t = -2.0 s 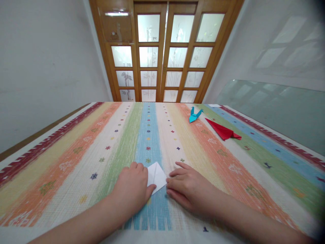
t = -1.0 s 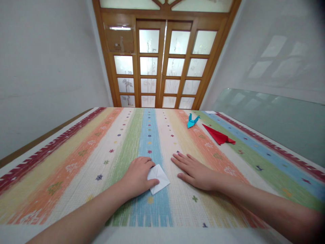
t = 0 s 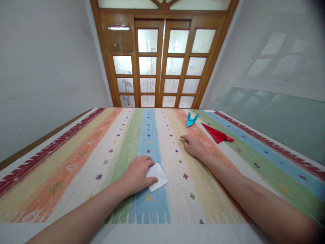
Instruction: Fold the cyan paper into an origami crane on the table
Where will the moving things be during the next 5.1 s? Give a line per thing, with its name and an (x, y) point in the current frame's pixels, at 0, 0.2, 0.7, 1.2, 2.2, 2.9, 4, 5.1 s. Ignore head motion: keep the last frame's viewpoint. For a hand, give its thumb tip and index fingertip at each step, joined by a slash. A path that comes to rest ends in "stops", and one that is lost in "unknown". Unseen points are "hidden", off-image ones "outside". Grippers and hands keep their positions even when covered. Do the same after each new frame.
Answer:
white folded paper boat: (157, 176) (157, 176) (157, 176) (157, 177) (159, 172) (160, 170) (158, 168) (162, 167)
left hand: (156, 180)/(156, 166) (156, 180)/(156, 166) (155, 180)/(156, 166) (155, 177)/(156, 167) (151, 172)/(155, 170) (155, 178)/(159, 181) (156, 171)/(159, 170) (155, 166)/(156, 165)
right hand: (187, 143)/(182, 140) (191, 146)/(187, 147) (185, 152)/(185, 154) (182, 148)/(177, 149) (168, 169)/(165, 172) (172, 173)/(166, 177) (168, 177)/(159, 168) (163, 161)/(161, 166)

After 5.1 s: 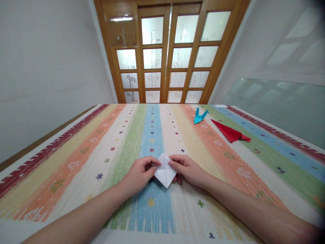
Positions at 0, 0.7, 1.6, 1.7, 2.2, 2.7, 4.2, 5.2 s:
white folded paper boat: (165, 170) (163, 164) (159, 165) (161, 163) (164, 163) (162, 166) (156, 171) (161, 178)
left hand: (157, 168)/(159, 167) (158, 163)/(159, 164) (155, 161)/(158, 155) (156, 163)/(160, 155) (161, 166)/(165, 161) (160, 168)/(163, 160) (153, 171)/(163, 165) (154, 177)/(168, 170)
right hand: (167, 163)/(165, 168) (167, 166)/(160, 167) (164, 169)/(158, 166) (165, 166)/(159, 163) (174, 170)/(162, 159) (167, 169)/(158, 165) (165, 175)/(162, 178) (166, 168)/(172, 165)

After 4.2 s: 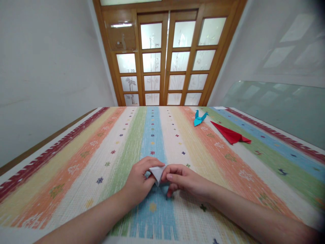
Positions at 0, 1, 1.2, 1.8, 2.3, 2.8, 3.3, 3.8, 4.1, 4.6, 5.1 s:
white folded paper boat: (157, 174) (163, 181) (163, 174) (164, 174) (165, 172) (165, 167) (168, 175) (168, 174) (161, 169) (168, 170) (168, 169)
left hand: (154, 174)/(164, 168) (155, 180)/(169, 173) (154, 180)/(168, 167) (165, 178)/(166, 171) (163, 175)/(162, 166) (161, 171)/(163, 173) (162, 178)/(167, 177) (163, 176)/(164, 178) (157, 162)/(156, 166) (165, 179)/(161, 180) (166, 181)/(162, 182)
right hand: (166, 178)/(164, 181) (167, 170)/(173, 168) (168, 171)/(175, 165) (168, 170)/(173, 164) (164, 171)/(166, 173) (167, 170)/(170, 171) (168, 175)/(162, 177) (169, 175)/(162, 176) (166, 174)/(167, 179) (171, 161)/(172, 167) (169, 161)/(170, 167)

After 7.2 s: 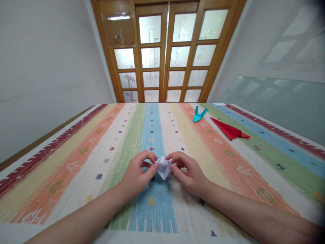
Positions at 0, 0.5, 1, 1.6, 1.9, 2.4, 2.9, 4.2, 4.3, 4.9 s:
white folded paper boat: (164, 167) (161, 170) (159, 173) (160, 170) (160, 168) (165, 165) (165, 171) (165, 150) (164, 152) (163, 157)
left hand: (158, 164)/(155, 166) (155, 164)/(156, 163) (153, 164)/(160, 165) (151, 166)/(161, 167) (161, 182)/(163, 163) (158, 169)/(161, 168) (158, 175)/(161, 172) (157, 158)/(155, 158) (157, 156)/(156, 160) (153, 159)/(154, 165)
right hand: (170, 167)/(168, 163) (167, 171)/(162, 165) (167, 180)/(166, 182) (168, 169)/(166, 175) (169, 161)/(170, 166) (167, 172)/(175, 167) (165, 174)/(164, 167) (175, 147)/(174, 155) (173, 149)/(172, 159) (175, 150)/(171, 153)

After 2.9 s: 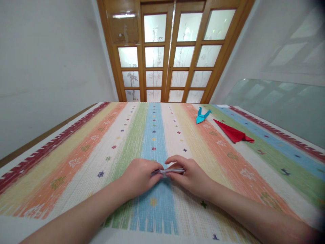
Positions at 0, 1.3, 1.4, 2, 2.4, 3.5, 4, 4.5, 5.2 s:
white folded paper boat: (167, 171) (168, 151) (166, 153) (165, 157) (160, 157) (160, 165) (158, 163) (158, 164) (158, 157)
left hand: (160, 175)/(163, 173) (159, 158)/(157, 158) (159, 157)/(158, 160) (156, 159)/(156, 165) (160, 157)/(159, 151) (158, 153)/(160, 156) (155, 152)/(158, 155) (155, 151)/(158, 155) (146, 143)/(155, 148)
right hand: (168, 175)/(166, 167) (178, 148)/(177, 156) (177, 150)/(175, 160) (178, 151)/(173, 153) (172, 158)/(171, 154) (169, 162)/(165, 155) (172, 168)/(167, 163) (172, 171)/(166, 167) (172, 163)/(169, 163)

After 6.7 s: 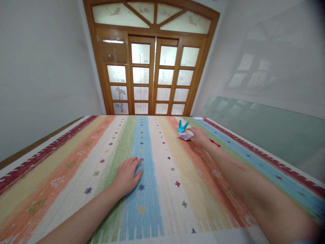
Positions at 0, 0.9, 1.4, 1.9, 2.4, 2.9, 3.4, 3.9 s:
left hand: (141, 171)/(142, 161) (139, 168)/(138, 155) (122, 141)/(115, 138) (117, 142)/(120, 139) (119, 143)/(123, 141) (117, 141)/(120, 141) (118, 138)/(119, 146) (120, 138)/(118, 144)
right hand: (187, 135)/(185, 130) (158, 153)/(155, 146) (160, 148)/(157, 143) (167, 144)/(165, 146) (162, 144)/(164, 144) (169, 147)/(166, 149) stops

